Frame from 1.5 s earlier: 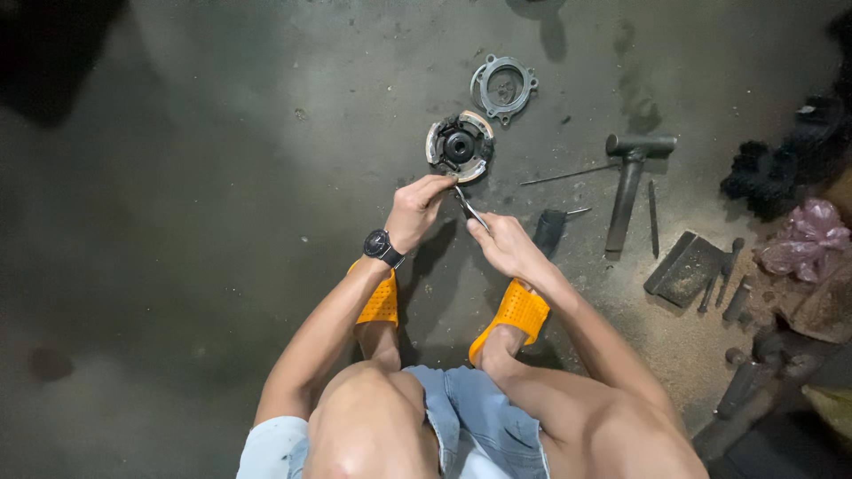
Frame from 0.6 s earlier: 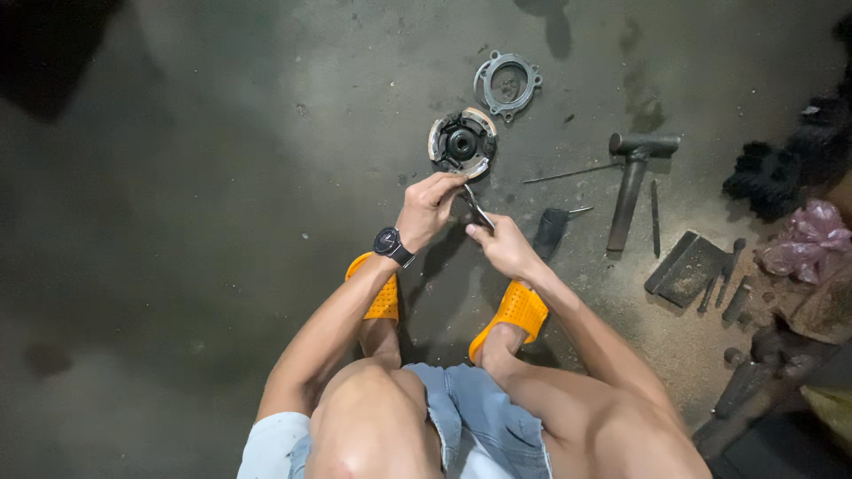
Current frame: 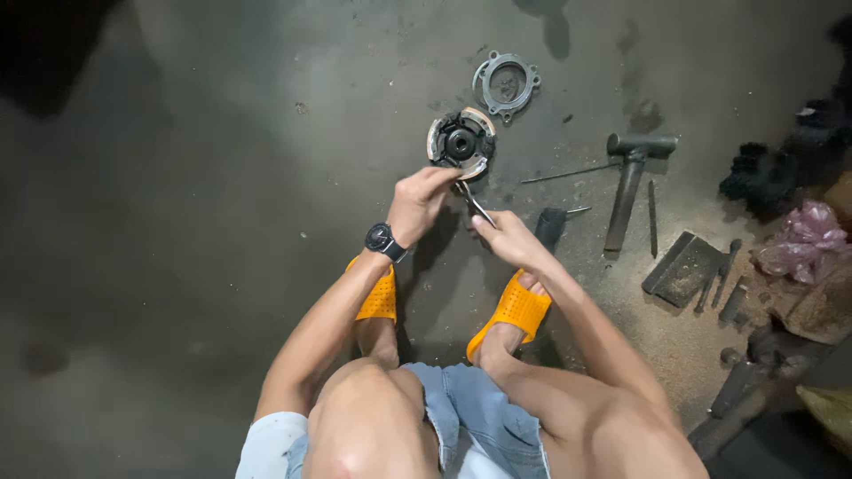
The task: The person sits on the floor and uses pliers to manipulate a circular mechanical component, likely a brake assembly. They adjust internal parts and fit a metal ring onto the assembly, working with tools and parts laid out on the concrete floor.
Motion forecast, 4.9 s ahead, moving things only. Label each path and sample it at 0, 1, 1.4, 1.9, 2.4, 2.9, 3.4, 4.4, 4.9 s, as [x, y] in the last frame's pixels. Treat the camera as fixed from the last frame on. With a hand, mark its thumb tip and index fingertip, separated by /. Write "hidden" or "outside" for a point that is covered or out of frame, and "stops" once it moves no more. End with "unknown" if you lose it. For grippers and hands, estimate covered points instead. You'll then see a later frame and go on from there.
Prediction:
metal pliers: [475, 206] [473, 203] [475, 208] [477, 206] [475, 209] [479, 208] [492, 184] [547, 173] [522, 173]
left hand: [448, 182]/[460, 175] [448, 168]/[448, 153] [454, 181]/[458, 171] [454, 185]/[462, 182] [456, 184]/[461, 184] [461, 179]/[466, 175] [465, 204]/[463, 201] [472, 174]/[468, 172] [471, 171]/[470, 170]
right hand: [476, 219]/[480, 237] [473, 212]/[481, 239] [477, 216]/[485, 239] [471, 219]/[472, 231] [468, 224]/[470, 236] [473, 218]/[467, 230] [480, 205]/[478, 203] [545, 178]/[543, 169] [504, 152]/[498, 157]

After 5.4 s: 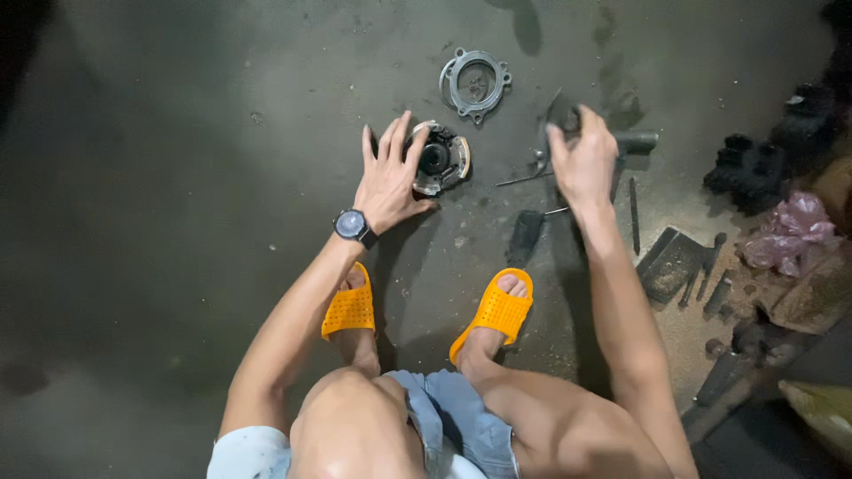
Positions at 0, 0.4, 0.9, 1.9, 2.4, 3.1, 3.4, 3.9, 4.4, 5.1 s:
round three-shoe clutch assembly: [435, 157] [442, 193] [441, 225] [441, 223] [446, 223] [451, 217] stops
thin metal hook rod: [532, 177] [536, 186] [508, 199] [446, 228] [431, 239] [434, 234] stops
left hand: [431, 206]/[428, 127] [434, 222]/[448, 165] [402, 215]/[394, 193] [413, 221]/[421, 199] [427, 230]/[427, 196] [431, 225]/[430, 200] stops
right hand: [554, 130]/[576, 112] [544, 188]/[548, 180] [520, 178]/[523, 171] [459, 228]/[467, 230] [442, 249]/[439, 249] [442, 245]/[438, 247] [450, 244]/[452, 242] [459, 239]/[459, 238] [449, 245]/[450, 238] [449, 244]/[449, 246]

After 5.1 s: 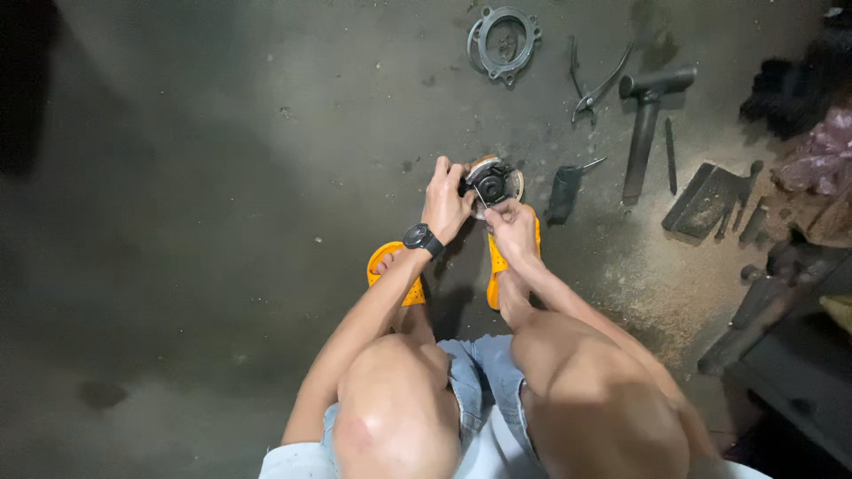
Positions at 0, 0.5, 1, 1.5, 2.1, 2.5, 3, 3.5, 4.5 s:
thin metal hook rod: [483, 204] [483, 203] [490, 198] [500, 196] [514, 194] [500, 196] [489, 207] [486, 203] [550, 161]
left hand: [472, 195]/[467, 173] [472, 195]/[467, 175] [474, 192]/[466, 177] [474, 192]/[467, 178] [490, 229]/[470, 193] [476, 215]/[466, 178] [476, 198]/[476, 169] [479, 199]/[476, 170] [492, 217]/[511, 166]
right hand: [489, 212]/[489, 214] [486, 211]/[486, 213] [494, 200]/[495, 202] [496, 175]/[500, 182] [522, 191]/[528, 195] [506, 195]/[511, 195] [492, 214]/[492, 215] [489, 209]/[486, 212] [558, 168]/[562, 164]

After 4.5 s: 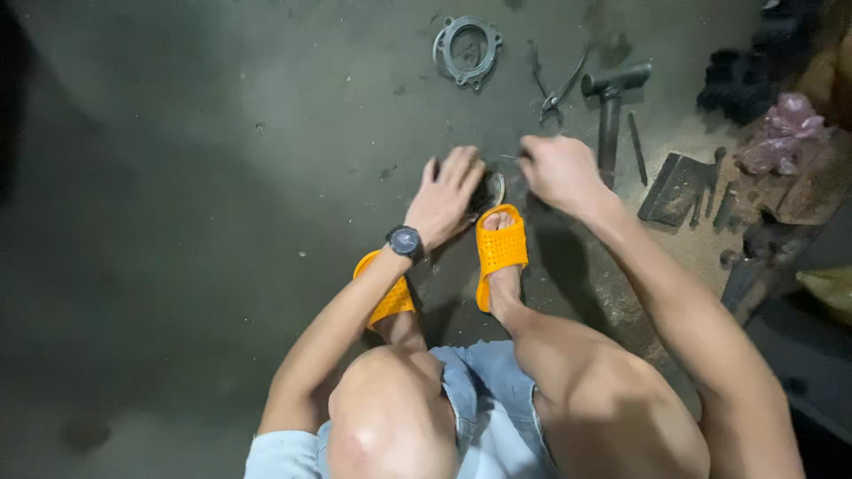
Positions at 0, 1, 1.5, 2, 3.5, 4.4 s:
round three-shoe clutch assembly: [477, 192] [468, 199] [470, 196] [469, 196] [438, 133] [451, 131]
metal pliers: [554, 90] [554, 90] [554, 90] [554, 90] [558, 90] [524, 133]
thin metal hook rod: [519, 157] [469, 208] [463, 213] [468, 206] hidden [591, 177]
left hand: [470, 216]/[483, 165] [455, 214]/[444, 179] [455, 208]/[446, 183] [455, 204]/[445, 189] [441, 174]/[428, 107] [472, 164]/[445, 103]
right hand: [527, 163]/[531, 158] [475, 211]/[478, 208] [466, 219]/[464, 222] [471, 207]/[472, 207] [541, 101]/[562, 108] [520, 118]/[507, 129]

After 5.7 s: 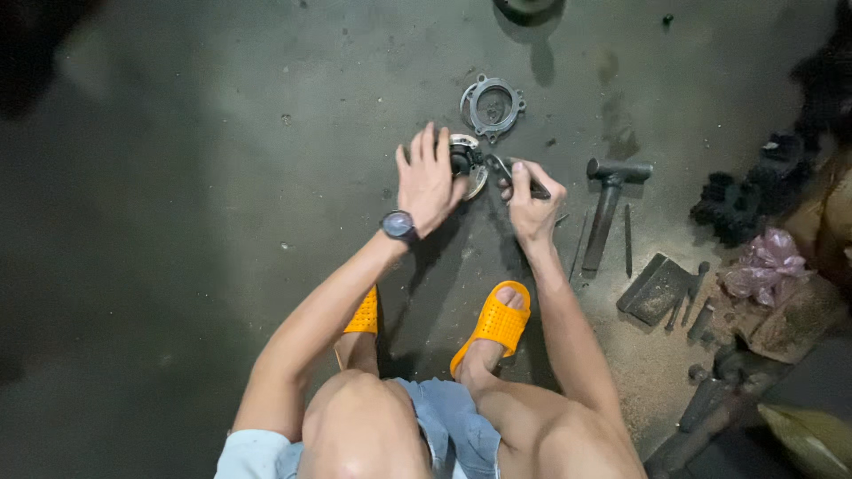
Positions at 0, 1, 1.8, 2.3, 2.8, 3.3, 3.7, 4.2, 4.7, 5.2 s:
metal pliers: [519, 178] [529, 172] [506, 173] [552, 145] [552, 157] [552, 169] [552, 169] [550, 174] [549, 180] [518, 176]
wide grey ring plate with lugs: [494, 106] [494, 106] [494, 106] [494, 106] [502, 111] [454, 185] [456, 176] stops
left hand: [464, 182]/[445, 130] [448, 198]/[482, 164] [466, 198]/[443, 130] [436, 203]/[428, 141] [433, 197]/[427, 176] [428, 174]/[426, 167] [431, 173]/[422, 169] [431, 174]/[426, 169] [441, 171]/[424, 170] [439, 170]/[423, 167]
right hand: [520, 164]/[506, 165] [528, 150]/[508, 157] [507, 155]/[490, 153] [550, 137]/[563, 134] [532, 116]/[530, 115] [478, 171]/[480, 169] [475, 155]/[479, 149] [524, 137]/[525, 135] [530, 170]/[538, 169] [498, 159]/[487, 157]

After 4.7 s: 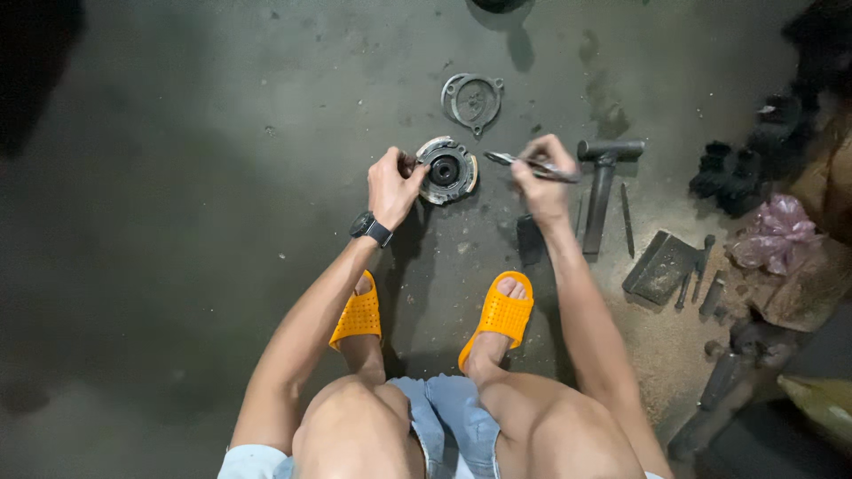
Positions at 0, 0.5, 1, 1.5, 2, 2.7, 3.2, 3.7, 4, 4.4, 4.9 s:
metal pliers: [530, 165] [495, 165] [498, 166] [485, 195] [545, 131] stops
thin dark ring with three eyelets: [475, 102] [475, 102] [475, 102] [475, 102] [474, 103] [525, 77] stops
plain thin silver ring: [462, 97] [462, 97] [462, 97] [462, 97] [462, 97] [462, 97] [462, 97] [446, 110] [443, 171] stops
left hand: [426, 168]/[408, 169] [424, 167]/[408, 165] [424, 169]/[405, 168] [423, 169]/[407, 168] [423, 168]/[409, 167] [424, 169]/[409, 169] [424, 167]/[408, 168] [390, 153]/[393, 159] [428, 170]/[405, 170] stops
right hand: [512, 157]/[521, 156] [478, 149]/[467, 149] [495, 149]/[476, 144] [471, 183]/[469, 202] [492, 99]/[508, 103] [512, 76]/[517, 70] [464, 97]/[468, 81] [472, 114]/[484, 95] [467, 171]/[478, 159] stops

